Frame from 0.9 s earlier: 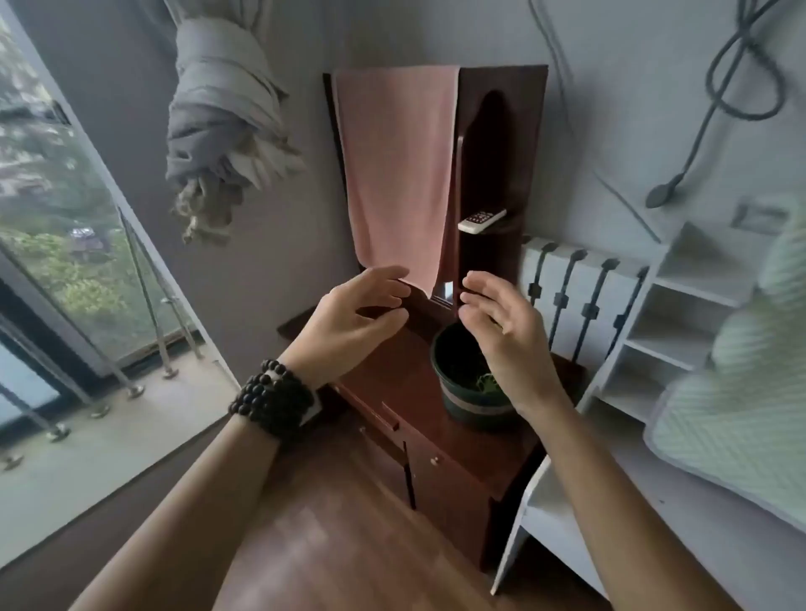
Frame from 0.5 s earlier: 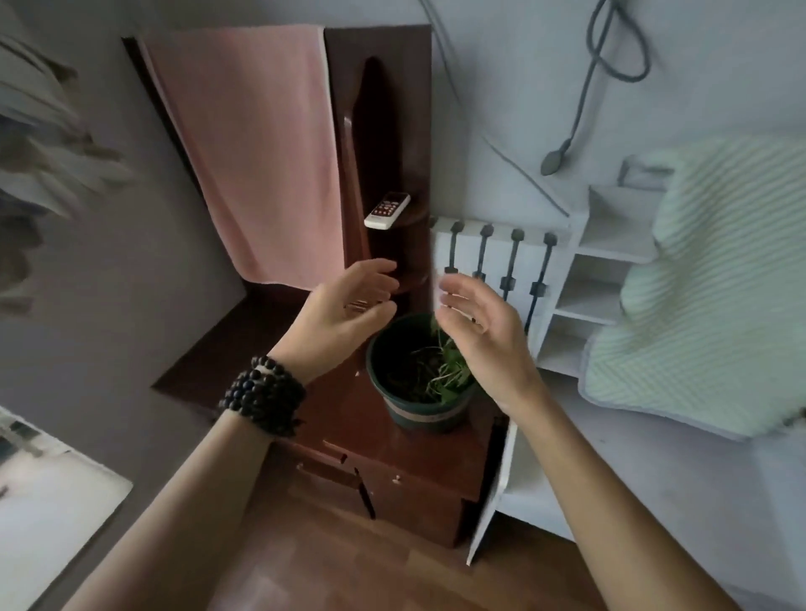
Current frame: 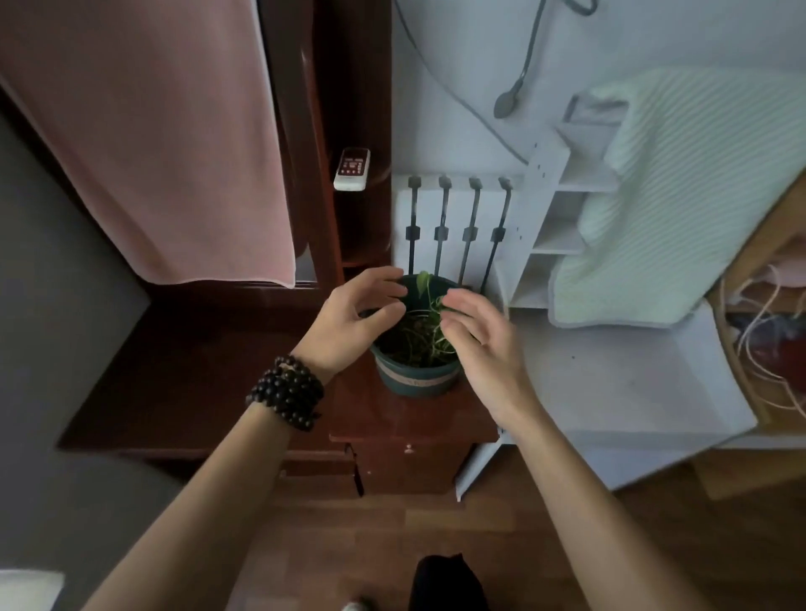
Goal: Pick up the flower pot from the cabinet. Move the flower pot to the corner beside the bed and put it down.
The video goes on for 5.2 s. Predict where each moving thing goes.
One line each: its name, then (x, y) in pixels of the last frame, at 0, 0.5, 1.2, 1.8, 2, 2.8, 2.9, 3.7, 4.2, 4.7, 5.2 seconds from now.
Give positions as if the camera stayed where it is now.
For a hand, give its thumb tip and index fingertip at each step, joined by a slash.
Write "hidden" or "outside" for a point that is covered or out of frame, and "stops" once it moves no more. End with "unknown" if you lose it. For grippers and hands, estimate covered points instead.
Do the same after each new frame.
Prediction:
dark green flower pot with leafy plant: (417, 343) (417, 343) (417, 343) (427, 312) (429, 308) (415, 317) (400, 319) outside hidden hidden hidden
left hand: (398, 305)/(402, 273) (366, 344)/(370, 341) (381, 350)/(379, 354) (378, 292)/(389, 332) (379, 288)/(396, 326) (357, 311)/(393, 320) (341, 317)/(380, 322) unknown
right hand: (444, 321)/(445, 290) (466, 368)/(471, 360) (459, 374)/(472, 374) (471, 310)/(453, 334) (474, 303)/(451, 326) (462, 311)/(435, 323) (449, 306)/(423, 324) outside unknown

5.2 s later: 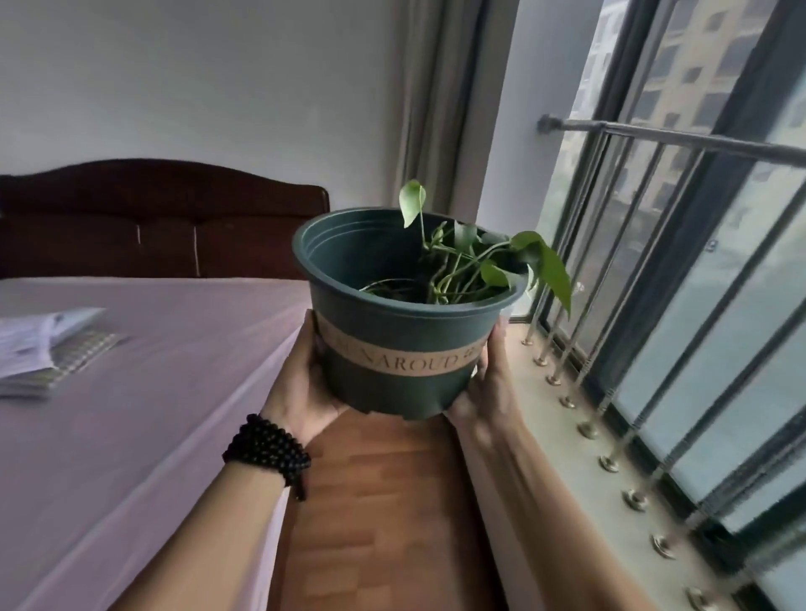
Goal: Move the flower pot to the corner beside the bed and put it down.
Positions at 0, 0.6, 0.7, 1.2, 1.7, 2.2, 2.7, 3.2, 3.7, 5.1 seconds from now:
dark green flower pot with leafy plant: (405, 315) (394, 215) (393, 203) (382, 183) (380, 180) (376, 207) (373, 245) (373, 258) (372, 254) (370, 238)
left hand: (319, 308)/(361, 310) (356, 212)/(374, 220) (359, 198)/(373, 209) (355, 182)/(367, 191) (358, 179)/(369, 189) (357, 208)/(367, 215) (357, 244)/(365, 253) (356, 259)/(364, 265) (356, 260)/(361, 259) (357, 221)/(355, 229)
right hand: (491, 316)/(449, 317) (436, 215)/(412, 220) (433, 202)/(410, 207) (410, 180)/(393, 186) (402, 180)/(390, 184) (395, 206)/(385, 214) (390, 246)/(381, 253) (390, 261)/(382, 268) (390, 262)/(385, 259) (380, 226)/(381, 232)

